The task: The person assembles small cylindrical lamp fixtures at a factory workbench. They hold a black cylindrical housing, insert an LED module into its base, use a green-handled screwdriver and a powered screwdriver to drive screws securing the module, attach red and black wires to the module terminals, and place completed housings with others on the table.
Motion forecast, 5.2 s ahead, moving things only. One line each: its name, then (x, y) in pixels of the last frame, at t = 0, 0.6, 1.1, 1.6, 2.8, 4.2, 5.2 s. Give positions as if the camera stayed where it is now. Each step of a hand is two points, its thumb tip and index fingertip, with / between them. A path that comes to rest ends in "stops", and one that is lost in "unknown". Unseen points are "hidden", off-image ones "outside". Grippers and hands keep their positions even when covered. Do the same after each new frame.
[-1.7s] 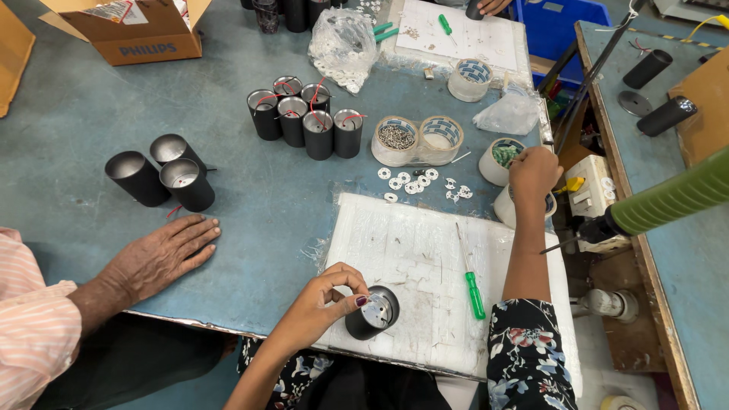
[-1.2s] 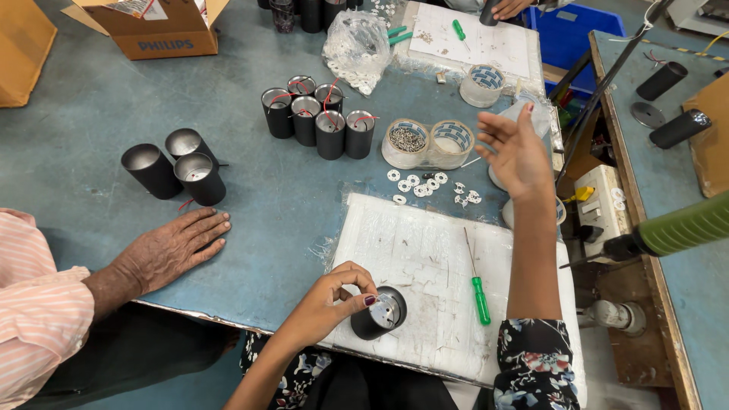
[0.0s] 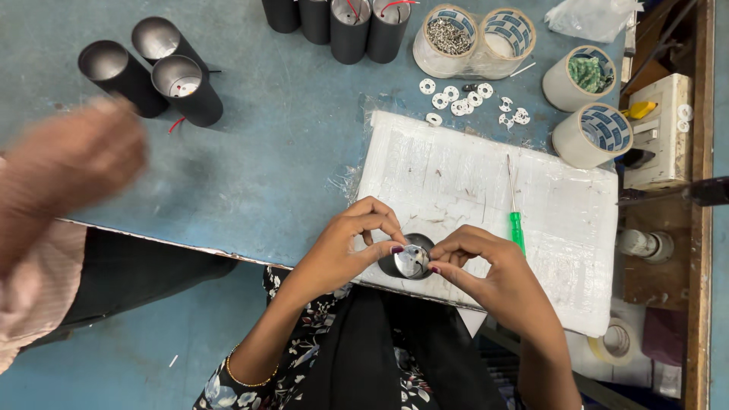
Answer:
black cylindrical lamp housing: (408, 257) (416, 266) (431, 277) (467, 288) (453, 281) (429, 287) (436, 293)
left hand: (398, 249)/(401, 243) (414, 268)/(412, 257) (598, 144)/(593, 130) (614, 83)/(618, 80) (609, 91)/(608, 89) (415, 290)/(414, 282) (422, 290)/(422, 281)
right hand: (433, 273)/(433, 257) (438, 272)/(438, 261) (451, 277)/(450, 274) (476, 289)/(474, 282) (465, 279)/(460, 275) (444, 287)/(446, 274) (457, 297)/(460, 288)

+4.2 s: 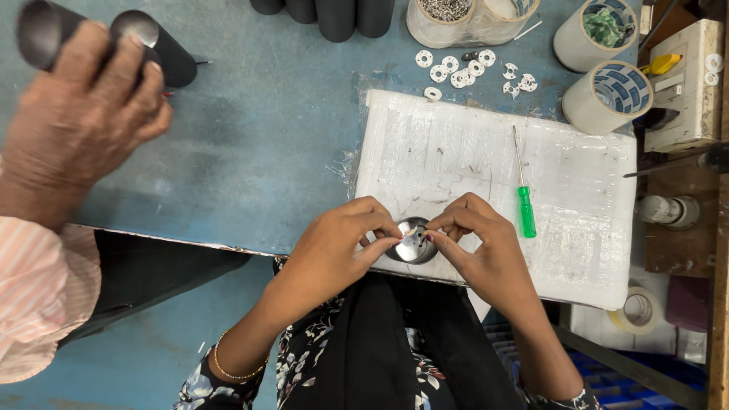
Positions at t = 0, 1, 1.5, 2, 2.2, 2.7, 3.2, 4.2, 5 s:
black cylindrical lamp housing: (411, 240) (417, 245) (419, 255) (414, 253) (415, 253) (414, 256) (410, 259) (408, 252) (418, 254)
left hand: (395, 242)/(395, 235) (403, 243)/(403, 235) (403, 253)/(402, 249) (393, 242)/(394, 241) (390, 240)/(393, 235) (385, 246)/(394, 240) (386, 246)/(394, 240) (393, 252)/(397, 248) (406, 260)/(409, 245)
right hand: (427, 241)/(428, 228) (438, 248)/(441, 239) (435, 260)/(437, 253) (431, 257)/(434, 248) (430, 257)/(433, 245) (425, 248)/(425, 240) (419, 256)/(421, 248) (427, 257)/(429, 253) (437, 258)/(437, 252)

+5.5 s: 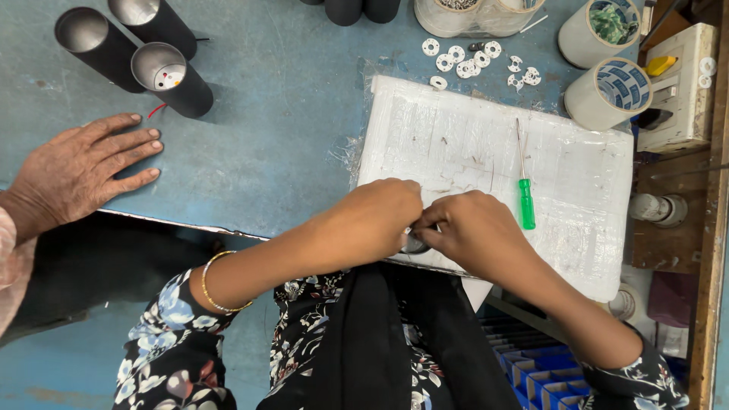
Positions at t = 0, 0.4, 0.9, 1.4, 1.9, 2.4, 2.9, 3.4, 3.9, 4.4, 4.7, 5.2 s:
black cylindrical lamp housing: (416, 239) (430, 245) (432, 242) (433, 241) (433, 240) (431, 240) (429, 238) (425, 239) (437, 240) (443, 232) (448, 234) (429, 249)
left hand: (401, 230)/(401, 224) (415, 236)/(416, 231) (420, 238)/(421, 229) (426, 239)/(423, 226) (422, 233)/(422, 225) (420, 233)/(424, 224) (417, 229)/(425, 222) (416, 227)/(421, 217) (422, 239)/(423, 224) (438, 229)/(434, 219) (440, 229)/(436, 218) (420, 235)/(421, 227)
right hand: (424, 235)/(423, 230) (435, 241)/(447, 239) (456, 259)/(438, 233) (447, 261)/(438, 238) (449, 255)/(436, 236) (444, 255)/(430, 239) (451, 261)/(435, 239) (439, 260)/(430, 242) (435, 264)/(432, 242) (445, 260)/(439, 235) (445, 263)/(439, 235) (432, 279)/(429, 250)

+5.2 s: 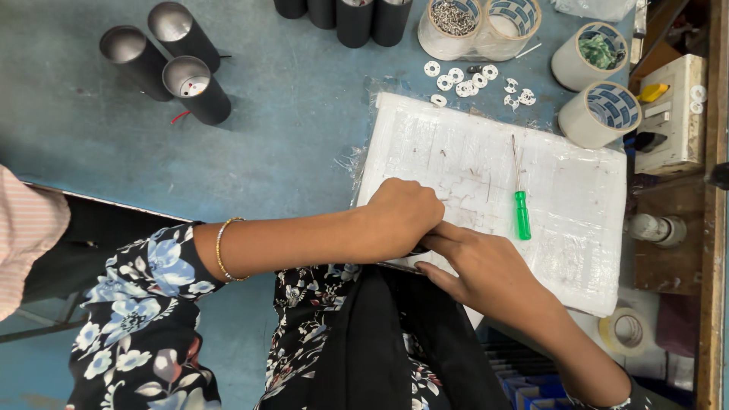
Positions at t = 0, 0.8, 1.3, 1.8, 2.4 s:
right hand: (423, 271)/(421, 245) (414, 278)/(416, 247) (402, 297)/(410, 250) (410, 302)/(406, 245) (410, 300)/(407, 251)

